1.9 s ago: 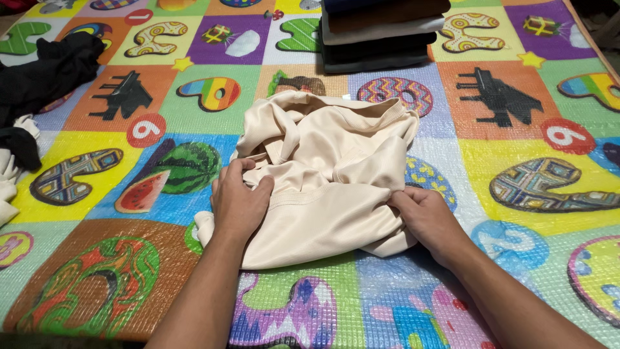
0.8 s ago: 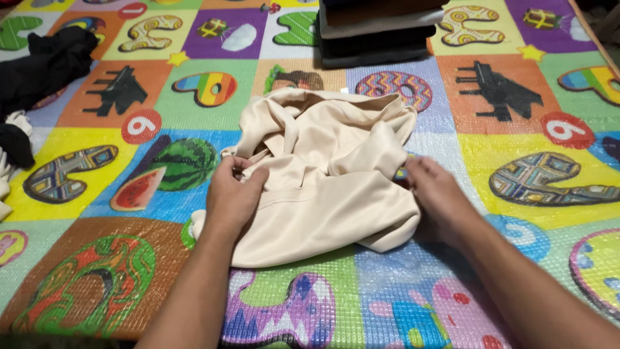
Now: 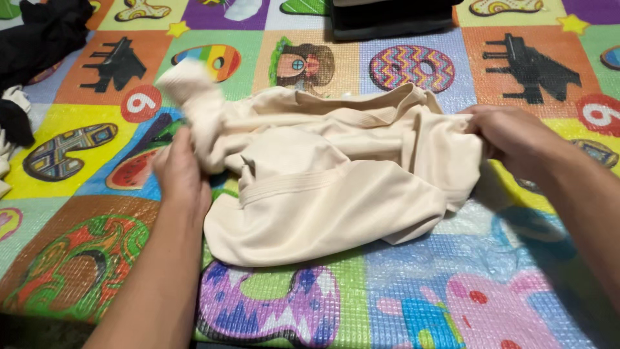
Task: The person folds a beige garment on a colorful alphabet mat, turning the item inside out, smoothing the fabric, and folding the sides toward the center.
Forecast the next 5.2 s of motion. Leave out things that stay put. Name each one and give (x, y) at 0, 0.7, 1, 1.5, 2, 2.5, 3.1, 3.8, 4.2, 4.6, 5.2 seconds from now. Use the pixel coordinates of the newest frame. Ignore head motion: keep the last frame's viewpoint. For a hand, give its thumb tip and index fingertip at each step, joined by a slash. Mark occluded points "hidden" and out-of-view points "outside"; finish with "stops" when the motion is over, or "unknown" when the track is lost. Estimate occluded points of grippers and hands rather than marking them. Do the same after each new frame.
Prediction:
beige shirt: (334, 173) (341, 169) (343, 171) (345, 169) (348, 166) (347, 178) (262, 101) (277, 120) (267, 124) (272, 129) (270, 128)
left hand: (202, 128)/(204, 128) (263, 130)/(243, 125) (265, 143)/(261, 141) (270, 135)/(267, 149) (250, 141)/(238, 131) (295, 135)/(301, 138) (289, 147)/(253, 121) (250, 141)/(238, 122) (379, 164)/(367, 167) (422, 144)/(412, 164) (387, 135)/(368, 180)
right hand: (464, 119)/(442, 123) (432, 140)/(437, 124) (433, 146)/(428, 144) (428, 154)/(453, 117) (437, 134)/(472, 85) (372, 135)/(368, 127) (353, 144)/(368, 116) (435, 144)/(440, 136) (435, 134)/(427, 126) (448, 118)/(430, 131) (439, 126)/(426, 130)

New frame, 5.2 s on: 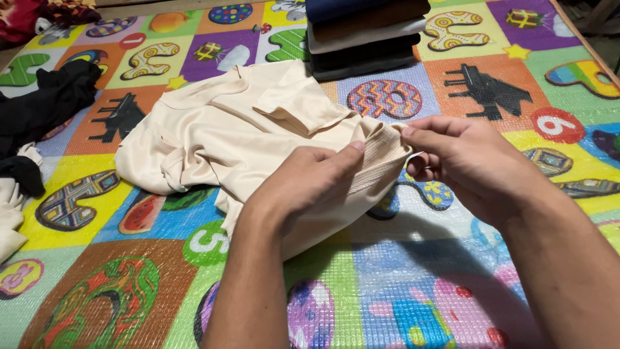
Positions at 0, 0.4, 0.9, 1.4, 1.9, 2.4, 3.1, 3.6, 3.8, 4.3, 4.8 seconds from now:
beige shirt: (260, 145) (268, 137) (257, 143) (248, 145) (254, 146) (252, 142) (252, 139) (307, 169) (253, 139) (326, 183) (327, 190)
left hand: (363, 145)/(351, 187) (342, 177)/(327, 203) (374, 130)/(308, 101) (353, 122)/(361, 143) (360, 157)/(355, 174) (380, 149)/(373, 165) (365, 143)/(354, 181) (344, 128)/(330, 167) (375, 140)/(374, 171) (335, 154)/(329, 182) (360, 160)/(354, 174)
right hand: (408, 134)/(398, 139) (438, 108)/(420, 115) (390, 132)/(374, 142) (405, 132)/(397, 102) (419, 123)/(403, 132) (410, 131)/(397, 130) (412, 124)/(394, 123) (439, 83)/(421, 90) (391, 134)/(370, 138) (436, 97)/(428, 77) (470, 63)/(430, 90)

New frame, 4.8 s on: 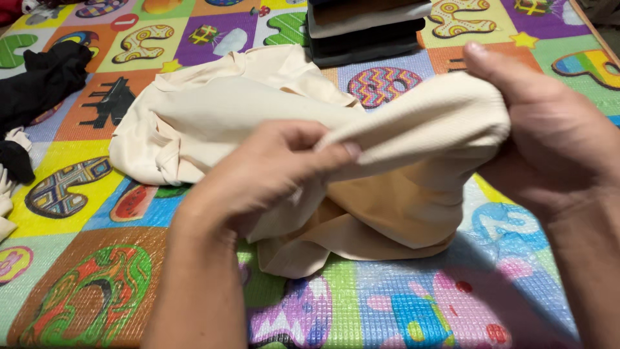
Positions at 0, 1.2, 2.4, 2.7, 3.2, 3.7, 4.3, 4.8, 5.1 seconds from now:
beige shirt: (325, 179) (320, 179) (315, 132) (315, 161) (320, 163) (319, 139) (308, 138) (315, 161) (327, 137)
left hand: (359, 149)/(353, 164) (333, 154)/(331, 168) (335, 154)/(330, 168) (339, 99)/(365, 124) (345, 114)/(349, 142) (305, 133)/(305, 139) (306, 166)/(303, 155) (347, 118)/(358, 103) (312, 123)/(307, 123)
right hand: (474, 48)/(432, 77) (436, 85)/(412, 113) (434, 86)/(415, 112) (384, 134)/(360, 120) (406, 101)/(391, 100) (453, 65)/(422, 90) (427, 71)/(403, 99) (380, 132)/(373, 149) (466, 50)/(426, 70)

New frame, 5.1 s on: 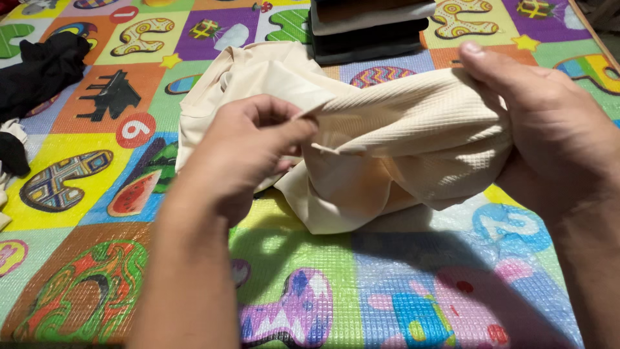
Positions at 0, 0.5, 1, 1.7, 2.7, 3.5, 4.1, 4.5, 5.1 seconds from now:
beige shirt: (334, 136) (340, 163) (333, 138) (337, 134) (320, 158) (335, 162) (343, 157) (336, 169) (333, 167)
left hand: (319, 121)/(314, 121) (388, 127)/(373, 134) (293, 114)/(314, 124) (280, 111)/(287, 116) (305, 104)/(332, 119) (332, 127)/(336, 146) (322, 147)/(322, 150) (339, 100)/(353, 132) (300, 115)/(310, 133)
right hand: (479, 50)/(436, 69) (389, 114)/(379, 143) (440, 75)/(428, 90) (440, 66)/(412, 95) (388, 118)/(386, 74) (417, 83)/(409, 73) (456, 64)/(428, 82) (402, 107)/(389, 69) (422, 81)/(407, 89)

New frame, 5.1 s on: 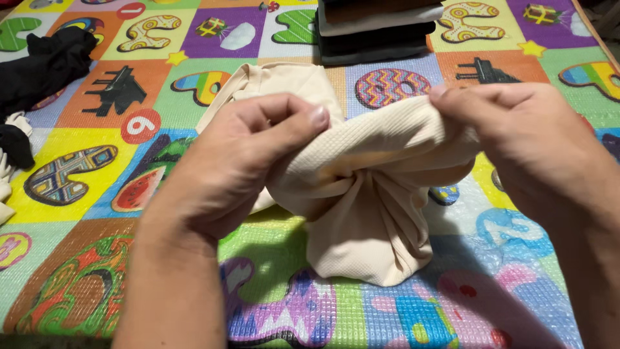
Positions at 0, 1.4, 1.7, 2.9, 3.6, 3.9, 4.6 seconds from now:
beige shirt: (344, 170) (345, 174) (342, 174) (344, 175) (339, 180) (334, 169) (331, 172)
left hand: (314, 117)/(322, 136) (332, 171)/(321, 182) (333, 112)/(355, 136) (344, 200)/(345, 187) (331, 158)/(330, 174) (304, 131)/(266, 127) (312, 140)/(275, 145)
right hand: (436, 86)/(420, 93) (486, 59)/(441, 100) (428, 96)/(420, 70) (407, 113)/(387, 146) (431, 111)/(411, 137) (428, 109)/(412, 129) (373, 149)/(370, 168)

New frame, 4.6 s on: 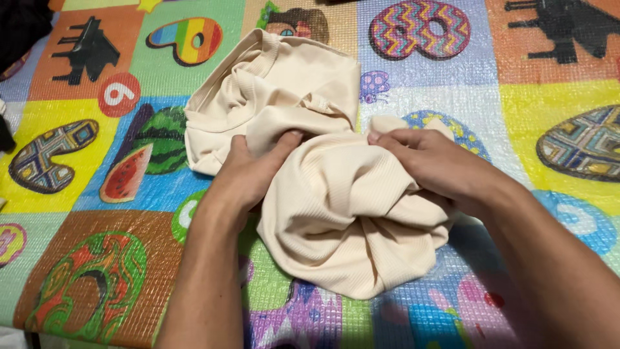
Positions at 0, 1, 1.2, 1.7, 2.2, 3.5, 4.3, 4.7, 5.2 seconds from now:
beige shirt: (325, 165) (340, 145) (343, 156) (337, 195) (350, 187) (368, 186) (359, 196) (374, 164) (378, 187)
left hand: (301, 132)/(262, 134) (325, 116)/(311, 153) (331, 168)/(331, 162) (373, 152)/(346, 133) (382, 105)/(357, 127) (431, 146)/(424, 129) (397, 175)/(389, 165) (256, 109)/(296, 122) (375, 175)/(351, 140)
right hand: (371, 139)/(369, 157) (402, 59)/(391, 87) (444, 55)/(434, 81) (428, 66)/(406, 116) (399, 105)/(385, 123) (443, 88)/(416, 124) (405, 115)/(395, 134) (468, 63)/(448, 73) (465, 100)/(418, 111)

